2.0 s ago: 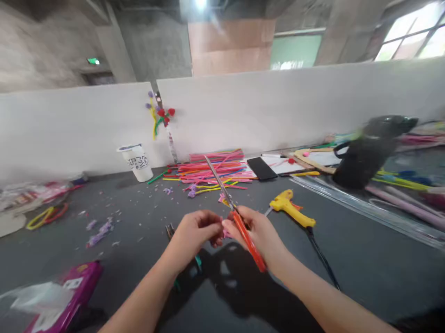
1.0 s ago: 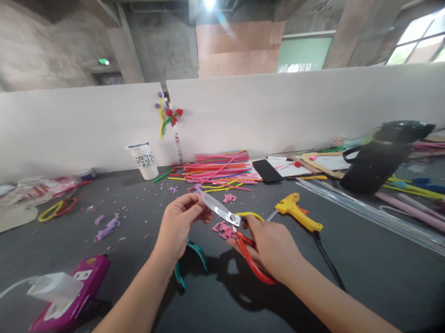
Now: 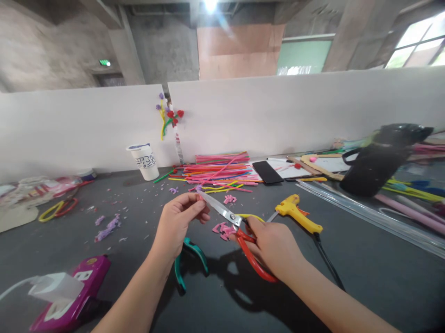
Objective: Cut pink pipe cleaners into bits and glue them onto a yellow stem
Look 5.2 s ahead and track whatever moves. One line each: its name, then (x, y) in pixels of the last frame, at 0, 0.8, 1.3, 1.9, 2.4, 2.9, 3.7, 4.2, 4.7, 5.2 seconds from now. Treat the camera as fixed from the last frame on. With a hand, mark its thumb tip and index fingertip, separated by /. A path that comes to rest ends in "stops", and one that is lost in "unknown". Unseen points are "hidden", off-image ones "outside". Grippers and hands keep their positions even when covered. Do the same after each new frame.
red and yellow handled scissors: (235, 221) (235, 222) (239, 221) (235, 222) (235, 222) (237, 220) (242, 209) (247, 204) (242, 206) (242, 206)
small pink pipe cleaner piece: (201, 199) (200, 199) (206, 202) (199, 199) (199, 200) (203, 198) (239, 241) (233, 226) (227, 219) (228, 220)
left hand: (205, 201)/(206, 204) (206, 204)/(208, 204) (208, 204)/(209, 207) (204, 206)/(207, 205) (205, 205)/(207, 206) (206, 201)/(206, 204) (240, 241)/(243, 243) (233, 225)/(233, 232) (226, 221)/(226, 224) (227, 223)/(229, 226)
right hand: (235, 232)/(249, 234) (233, 234)/(249, 234) (234, 232)/(246, 232) (232, 236)/(249, 232) (233, 235)/(250, 234) (233, 235)/(249, 233) (236, 230)/(239, 234) (239, 225)/(237, 225) (232, 227)/(233, 227) (232, 227)/(232, 225)

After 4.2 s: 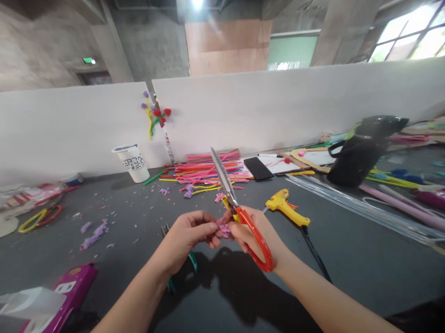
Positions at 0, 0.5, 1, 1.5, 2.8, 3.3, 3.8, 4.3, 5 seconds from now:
red and yellow handled scissors: (234, 203) (229, 205) (228, 205) (226, 208) (226, 211) (222, 220) (221, 218) (220, 219) (225, 218)
small pink pipe cleaner piece: (220, 225) (214, 219) (215, 220) (221, 223) (195, 201) (188, 200) stops
left hand: (219, 225)/(220, 231) (213, 221)/(213, 224) (213, 223)/(216, 225) (220, 222)/(223, 237) (199, 205)/(199, 208) (191, 202)/(193, 203) (190, 202)/(191, 204) (189, 201)/(189, 203) (187, 200)/(188, 201)
right hand: (226, 224)/(224, 224) (219, 226)/(220, 226) (218, 226)/(219, 225) (220, 229)/(224, 232) (219, 228)/(232, 227) (221, 233)/(232, 227) (219, 230)/(232, 228) stops

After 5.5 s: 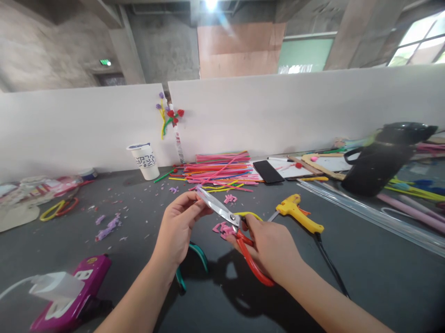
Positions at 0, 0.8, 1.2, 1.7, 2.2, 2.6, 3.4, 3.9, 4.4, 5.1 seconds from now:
red and yellow handled scissors: (234, 220) (243, 210) (248, 200) (243, 205) (244, 207) (236, 223) stops
small pink pipe cleaner piece: (202, 198) (211, 202) (237, 232) (235, 232) (217, 209) (207, 201) (202, 201) stops
left hand: (204, 200)/(205, 201) (214, 206)/(214, 209) (239, 238)/(239, 244) (235, 240)/(238, 240) (222, 212)/(221, 215) (212, 206)/(211, 206) (207, 203)/(207, 203) (205, 202)/(205, 202) stops
right hand: (233, 232)/(246, 231) (234, 225)/(248, 234) (238, 221)/(239, 228) (239, 226)/(241, 229) (233, 228)/(242, 227) (231, 239)/(244, 231) (231, 234)/(243, 232) stops

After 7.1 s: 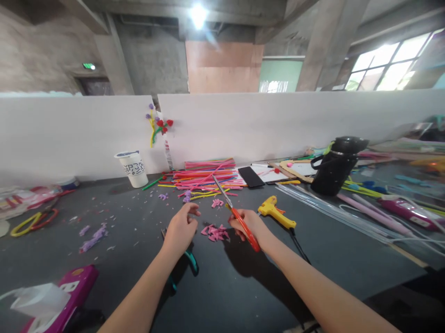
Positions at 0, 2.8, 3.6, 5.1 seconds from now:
red and yellow handled scissors: (231, 205) (256, 187) (237, 195) (225, 197)
left hand: (193, 220)/(200, 210) (237, 190)/(240, 196) unknown
right hand: (226, 219)/(229, 225) (257, 201)/(254, 198) (239, 210)/(240, 209) (226, 220)/(223, 211)

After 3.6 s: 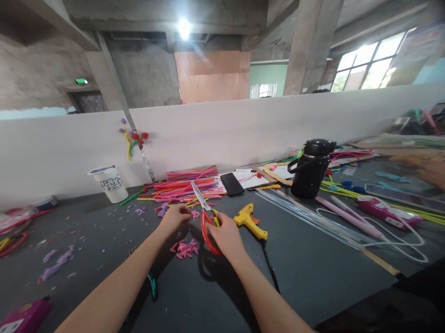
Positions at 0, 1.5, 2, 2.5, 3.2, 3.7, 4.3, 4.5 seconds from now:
red and yellow handled scissors: (207, 208) (189, 213) (196, 211) (212, 203) (200, 224) (195, 243) stops
small pink pipe cleaner piece: hidden (186, 244) (184, 242) (185, 242) (167, 225) (158, 224) (155, 226) (154, 226)
right hand: (207, 225)/(209, 222) (189, 237)/(187, 227) (200, 235)/(198, 225) (210, 227)/(210, 217) (193, 241)/(202, 240) (191, 257)/(203, 249) (187, 259)/(204, 253) (186, 260)/(203, 253)

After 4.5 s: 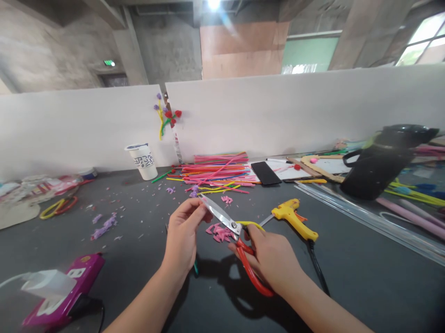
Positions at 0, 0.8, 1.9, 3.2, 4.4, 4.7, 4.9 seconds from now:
red and yellow handled scissors: (236, 228) (238, 222) (241, 203) (210, 227) stops
small pink pipe cleaner piece: (202, 203) (200, 198) (234, 231) (175, 210) (171, 210) stops
left hand: (206, 205)/(207, 206) (202, 201)/(203, 203) (231, 232)/(234, 232) (178, 214)/(178, 214) (175, 211)/(174, 214) stops
right hand: (231, 243)/(245, 239) (229, 235)/(243, 236) (235, 220)/(237, 226) (209, 245)/(219, 236) (213, 246)/(222, 240) (214, 245)/(223, 241) (212, 242)/(223, 240)

